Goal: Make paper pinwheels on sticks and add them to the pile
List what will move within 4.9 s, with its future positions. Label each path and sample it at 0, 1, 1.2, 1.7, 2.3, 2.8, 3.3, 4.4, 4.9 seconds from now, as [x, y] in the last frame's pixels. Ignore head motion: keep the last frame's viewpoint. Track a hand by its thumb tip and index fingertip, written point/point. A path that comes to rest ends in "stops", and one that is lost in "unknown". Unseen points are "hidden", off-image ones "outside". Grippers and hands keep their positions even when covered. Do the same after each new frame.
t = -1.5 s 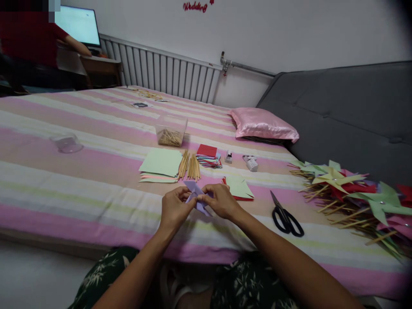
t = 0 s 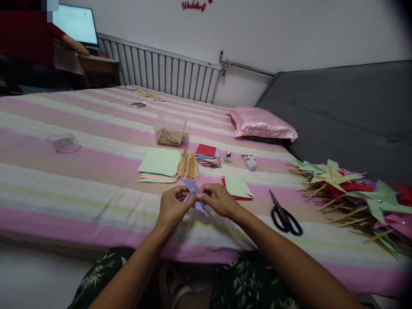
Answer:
purple paper pinwheel: [196, 196] [198, 197] [198, 199] [198, 198] [197, 197] [197, 190] [198, 188] [217, 174] [216, 174]
left hand: [199, 198]/[196, 191] [198, 199]/[196, 190] [199, 202]/[197, 191] [201, 201]/[199, 191] [200, 200]/[195, 190] [199, 193]/[192, 183] [201, 195]/[199, 194] [183, 175]/[181, 178] [182, 176]/[179, 178]
right hand: [197, 196]/[197, 199] [200, 193]/[200, 195] [200, 200]/[200, 197] [199, 199]/[200, 200] [197, 199]/[196, 198] [199, 191]/[198, 189] [199, 188]/[198, 187] [218, 174]/[217, 173] [218, 174]/[217, 173]

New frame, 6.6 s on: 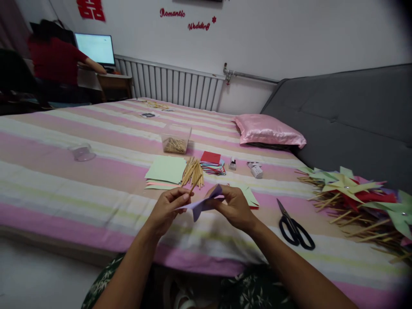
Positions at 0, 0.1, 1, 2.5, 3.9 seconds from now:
purple paper pinwheel: [202, 203] [197, 209] [194, 206] [192, 213] [190, 213]
wooden stick: [192, 189] [191, 190] [195, 201] [193, 205] [193, 205]
left hand: [191, 196]/[192, 196] [190, 198]/[191, 197] [195, 208]/[194, 203] [193, 211]/[192, 209] [192, 210]/[189, 208]
right hand: [206, 201]/[203, 200] [205, 203]/[202, 204] [204, 205]/[204, 203] [199, 216]/[202, 210] [198, 214]/[200, 210]

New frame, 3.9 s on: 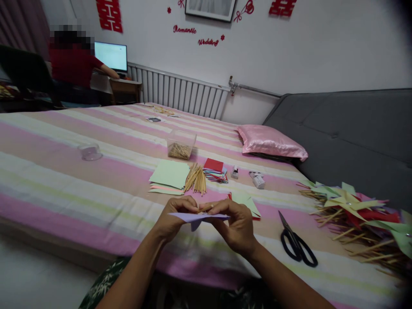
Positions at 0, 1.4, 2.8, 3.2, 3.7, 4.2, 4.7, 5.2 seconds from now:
purple paper pinwheel: [198, 218] [198, 217] [220, 188] [224, 186] [224, 184] [212, 178] [217, 184] [217, 180]
wooden stick: [200, 210] [200, 210] [205, 208] [209, 204] [211, 203] [203, 197] [208, 204] [208, 201]
left hand: [200, 216]/[197, 213] [200, 215]/[196, 213] [208, 209]/[210, 209] [210, 207]/[213, 209] [212, 207]/[213, 209] [204, 201]/[206, 202] [210, 206]/[211, 209] [209, 205]/[210, 207]
right hand: [206, 219]/[209, 216] [206, 218]/[208, 215] [222, 190]/[220, 187] [225, 188]/[224, 186] [227, 186]/[224, 183] [220, 192]/[221, 189] [215, 195]/[218, 189] [213, 197]/[216, 188]

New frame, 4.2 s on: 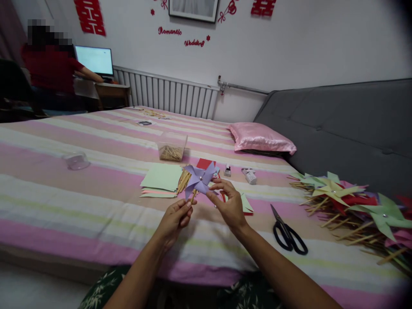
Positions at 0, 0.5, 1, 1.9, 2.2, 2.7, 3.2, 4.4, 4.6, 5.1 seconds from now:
purple paper pinwheel: [201, 179] [206, 184] [205, 181] [206, 182] [207, 182] [207, 182] [209, 183] [199, 180] stops
wooden stick: [192, 199] [198, 205] [198, 203] [202, 205] [201, 205] [202, 205] [203, 206] [193, 199] [192, 200] [190, 202]
left hand: [193, 203]/[197, 203] [200, 207]/[202, 210] [199, 206]/[200, 208] [203, 208]/[206, 208] [202, 207]/[206, 208] [203, 209]/[206, 209] [203, 209]/[207, 210] [194, 203]/[197, 204] [192, 203]/[195, 204] [191, 203]/[193, 206]
right hand: [208, 192]/[210, 190] [203, 196]/[206, 190] [202, 198]/[205, 189] [206, 195]/[207, 190] [205, 195]/[208, 189] [207, 194]/[207, 192] [205, 195]/[206, 190] [211, 192]/[211, 184] [225, 189]/[220, 175] [213, 191]/[213, 189]

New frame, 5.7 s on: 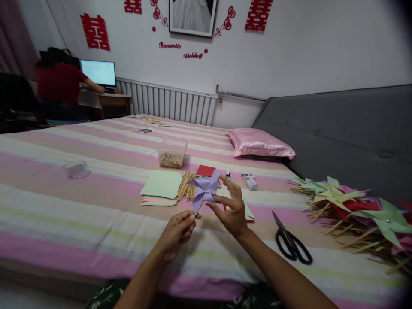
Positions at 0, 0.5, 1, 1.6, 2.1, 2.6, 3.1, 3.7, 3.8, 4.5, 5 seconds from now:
purple paper pinwheel: [207, 191] [208, 192] [208, 193] [205, 190] [201, 198] [200, 196] [204, 195] stops
wooden stick: [196, 214] [199, 210] [199, 211] [194, 212] [184, 212] [188, 210] [190, 213] [193, 215] stops
left hand: [196, 215]/[200, 218] [198, 215]/[201, 219] [198, 215]/[201, 218] [196, 214]/[198, 216] [183, 213]/[186, 216] [184, 212]/[187, 219] [188, 214]/[191, 220] [193, 216]/[195, 219] [193, 215]/[196, 218] [197, 213]/[203, 225] [197, 213]/[200, 225]
right hand: [209, 202]/[208, 198] [210, 201]/[206, 196] [210, 201]/[206, 196] [212, 199]/[210, 196] [219, 199]/[213, 192] [206, 206]/[209, 201] [206, 207]/[210, 204] [208, 204]/[210, 204] [208, 204]/[209, 204] [205, 205]/[205, 204] [204, 203]/[204, 202]

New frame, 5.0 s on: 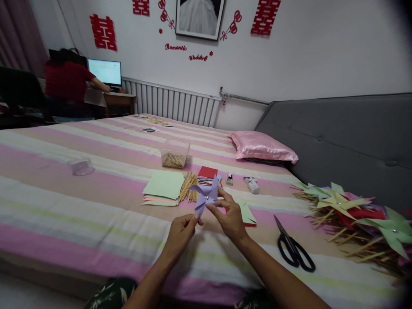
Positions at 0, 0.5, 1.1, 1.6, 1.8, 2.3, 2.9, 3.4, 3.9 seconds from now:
purple paper pinwheel: [207, 197] [205, 196] [208, 202] [207, 199] [206, 199] [212, 204] [212, 204] [210, 202] [210, 201]
right hand: [208, 205]/[207, 203] [211, 202]/[209, 203] [225, 201]/[218, 193] [214, 206]/[217, 201] [216, 206]/[219, 201] [213, 205]/[214, 203] [213, 206]/[213, 200] [218, 197]/[215, 195] [220, 195]/[220, 192]

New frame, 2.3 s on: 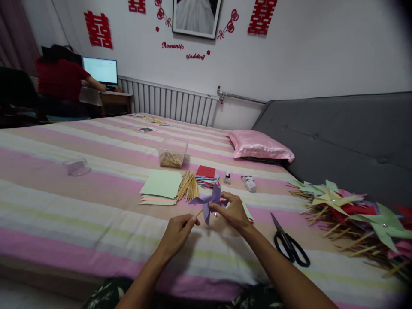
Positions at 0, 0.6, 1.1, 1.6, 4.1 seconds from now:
purple paper pinwheel: [209, 203] [209, 203] [207, 200] [207, 200] [361, 199]
wooden stick: [199, 214] [200, 215] [196, 214] [197, 213] [343, 216]
right hand: [210, 204]/[211, 201] [210, 204]/[211, 198] [214, 196]/[212, 193] [217, 194]/[217, 191] [336, 221]/[339, 221]

